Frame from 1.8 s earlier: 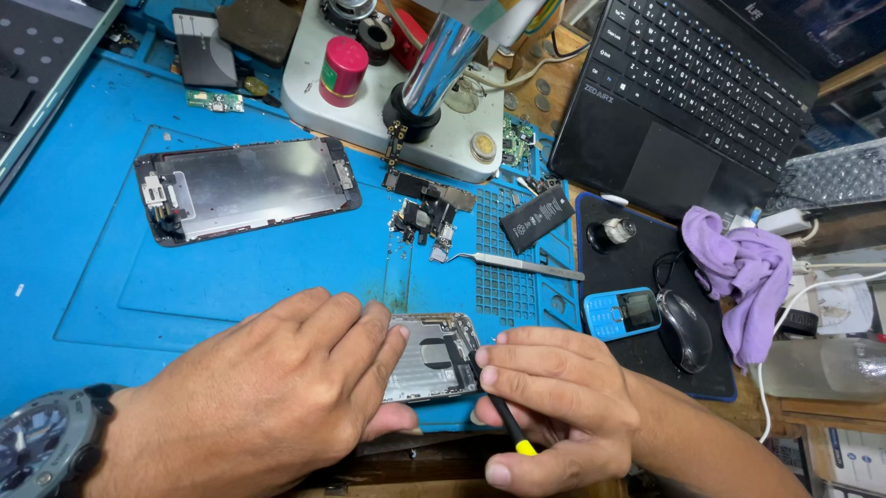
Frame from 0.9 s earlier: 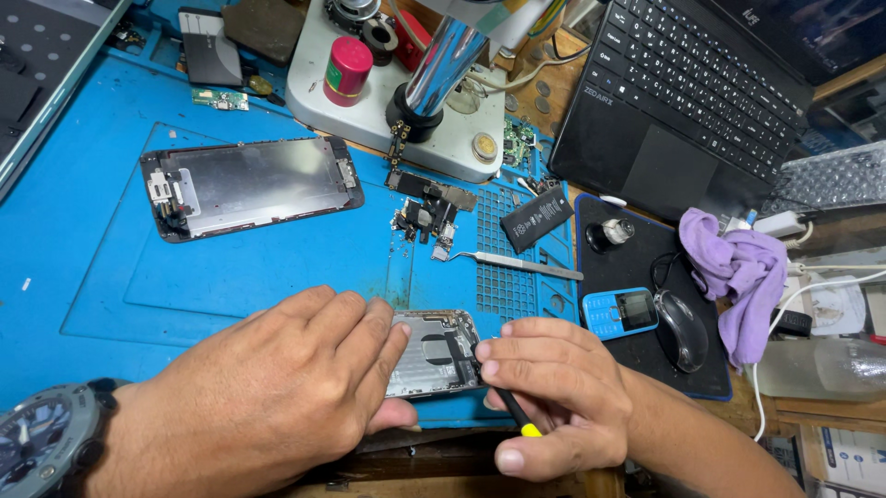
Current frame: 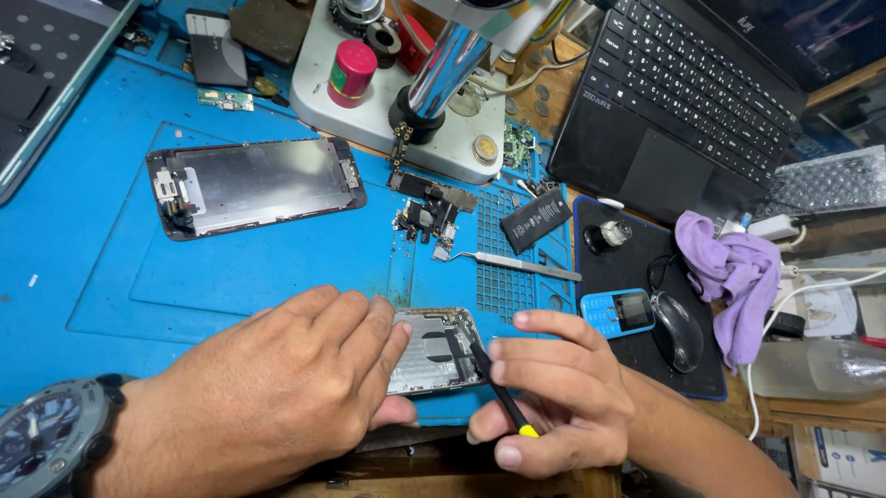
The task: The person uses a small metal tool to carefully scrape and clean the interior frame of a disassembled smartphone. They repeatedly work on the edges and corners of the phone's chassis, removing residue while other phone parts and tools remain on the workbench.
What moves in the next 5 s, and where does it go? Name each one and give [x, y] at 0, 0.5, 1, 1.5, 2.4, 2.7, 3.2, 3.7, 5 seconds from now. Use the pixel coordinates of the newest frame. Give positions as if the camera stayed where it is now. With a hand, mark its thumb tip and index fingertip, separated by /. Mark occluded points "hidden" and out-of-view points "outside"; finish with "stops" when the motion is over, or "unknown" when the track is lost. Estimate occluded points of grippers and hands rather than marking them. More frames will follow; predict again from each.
black screwdriver with yellow cap: [501, 393] [494, 392] [493, 389] [500, 410] [503, 422] [501, 410] [506, 355] [529, 255] [622, 312]
silver smartphone chassis: [417, 353] [415, 354] [413, 352] [412, 352] [411, 352] [411, 352] [407, 355] [399, 352] [389, 361]
left hand: [397, 417]/[390, 319] [396, 418]/[389, 320] [397, 417]/[383, 322] [394, 419]/[381, 324] [396, 418]/[377, 323] [393, 415]/[371, 333] [396, 418]/[383, 332] [385, 409]/[386, 332] [452, 233]/[455, 219]
right hand: [476, 419]/[502, 440] [471, 414]/[496, 449] [469, 413]/[492, 446] [484, 393]/[487, 449] [489, 427]/[487, 454] [471, 401]/[481, 449] [480, 362]/[510, 371] [516, 270]/[566, 207] [607, 306]/[625, 306]

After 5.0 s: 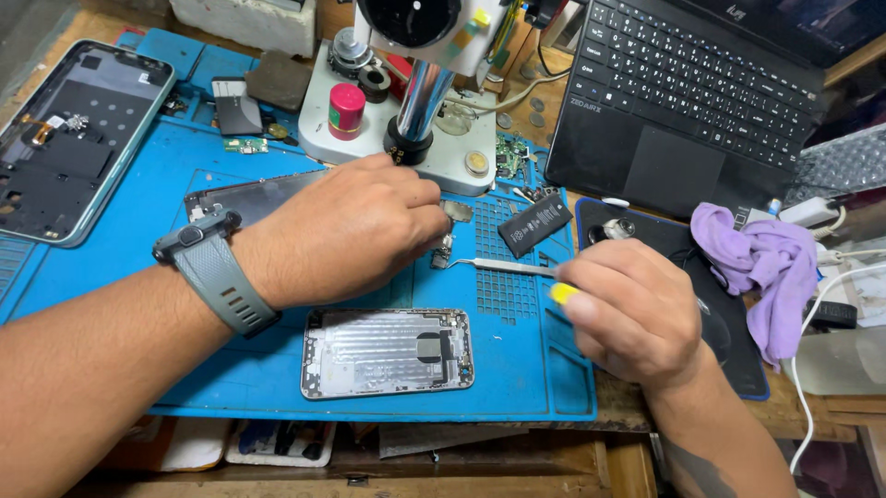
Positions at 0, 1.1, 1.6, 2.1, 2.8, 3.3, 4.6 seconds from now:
black screwdriver with yellow cap: [565, 295] [473, 296] stops
curved metal tweezers: [515, 267] [627, 193] outside [704, 427] [511, 287] [471, 315] [443, 316]
silver smartphone chassis: [388, 353] [388, 353] [388, 353] [388, 353] [398, 370] [368, 373] [368, 373]
left hand: [425, 247]/[427, 235] [418, 275]/[414, 241] [424, 287]/[417, 252] [422, 296]/[417, 262] [396, 425]/[393, 322] [360, 300]/[370, 263] [368, 326]/[368, 316]
right hand: [563, 294]/[566, 289] [646, 211]/[637, 195] outside [717, 439]/[699, 405] [523, 290]/[524, 275] [497, 321]/[488, 304] [478, 325]/[464, 308]

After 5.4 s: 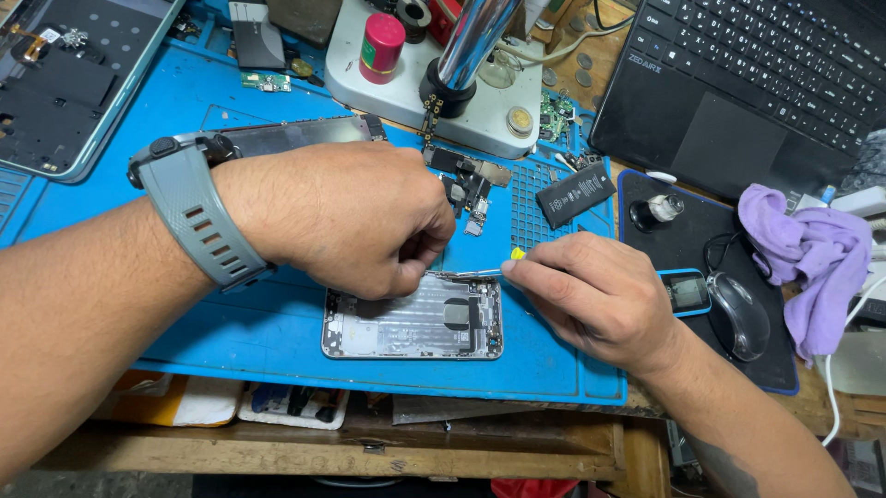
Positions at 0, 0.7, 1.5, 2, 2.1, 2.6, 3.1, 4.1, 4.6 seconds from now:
curved metal tweezers: [491, 273] [493, 271] [494, 274] [495, 272] [495, 272] [497, 272] [520, 263] [514, 273] [518, 271]
left hand: [413, 275]/[412, 267] [410, 274]/[410, 268] [423, 284]/[424, 271] [421, 282]/[432, 271] [420, 283]/[433, 270] [425, 289]/[436, 260] [423, 288]/[431, 259] [420, 283]/[429, 270] [435, 279]/[429, 266]
right hand: [520, 287]/[510, 266] [521, 287]/[513, 265] [520, 286]/[514, 266] [523, 286]/[513, 266] [522, 284]/[512, 264] [521, 285]/[516, 262] [538, 263]/[544, 249] [530, 271]/[542, 257] [531, 271]/[543, 257]

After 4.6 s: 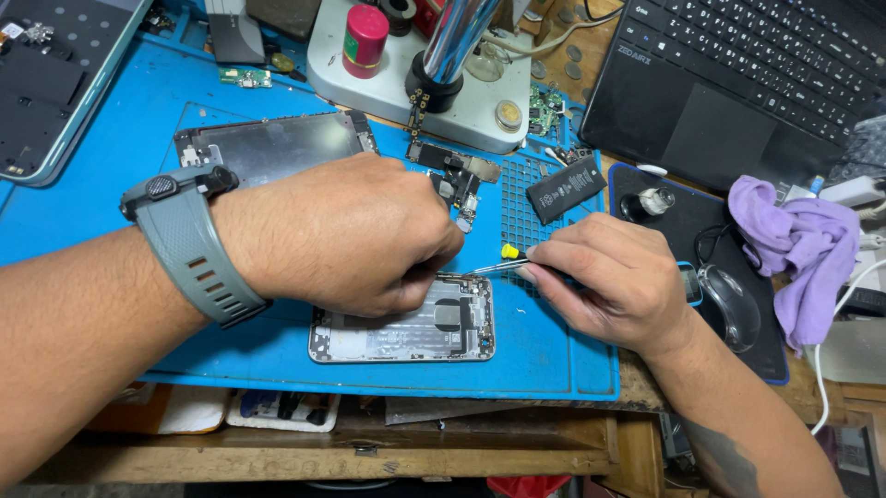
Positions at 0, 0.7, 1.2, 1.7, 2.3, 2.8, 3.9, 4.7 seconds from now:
left hand: [426, 275]/[420, 262] [419, 279]/[416, 262] stops
right hand: [523, 265]/[535, 251] [526, 260]/[541, 249] [521, 267]/[537, 255] [521, 266]/[536, 254] [521, 267]/[537, 254] [523, 266]/[536, 251] [508, 273]/[519, 259] [509, 276]/[523, 262]

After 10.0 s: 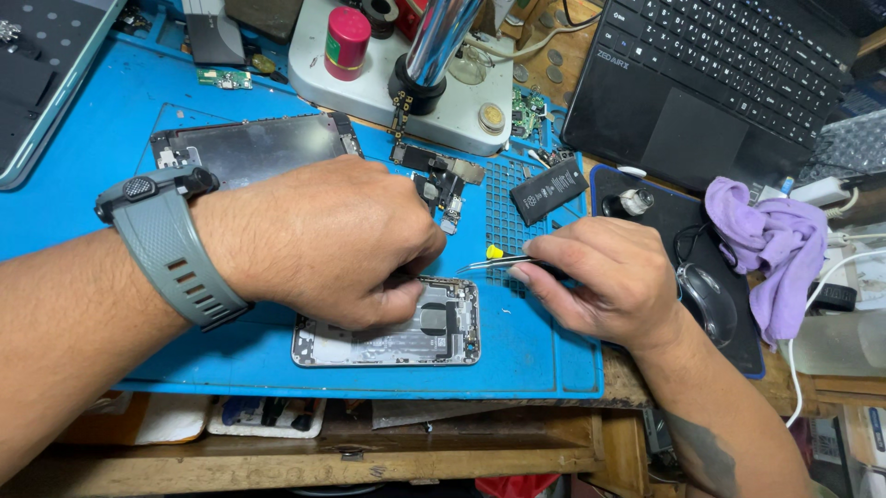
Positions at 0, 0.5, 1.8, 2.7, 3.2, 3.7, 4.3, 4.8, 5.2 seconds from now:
curved metal tweezers: [512, 260] [509, 271] [512, 269] [521, 272] stops
left hand: [406, 294]/[397, 265] [426, 294]/[405, 270] [414, 349]/[409, 283] [395, 382]/[398, 293] stops
right hand: [515, 265]/[532, 250] [509, 273]/[529, 258] [511, 274]/[530, 265] [518, 277]/[544, 262] [516, 279]/[543, 264] [517, 280]/[543, 264] [515, 278]/[546, 273] stops

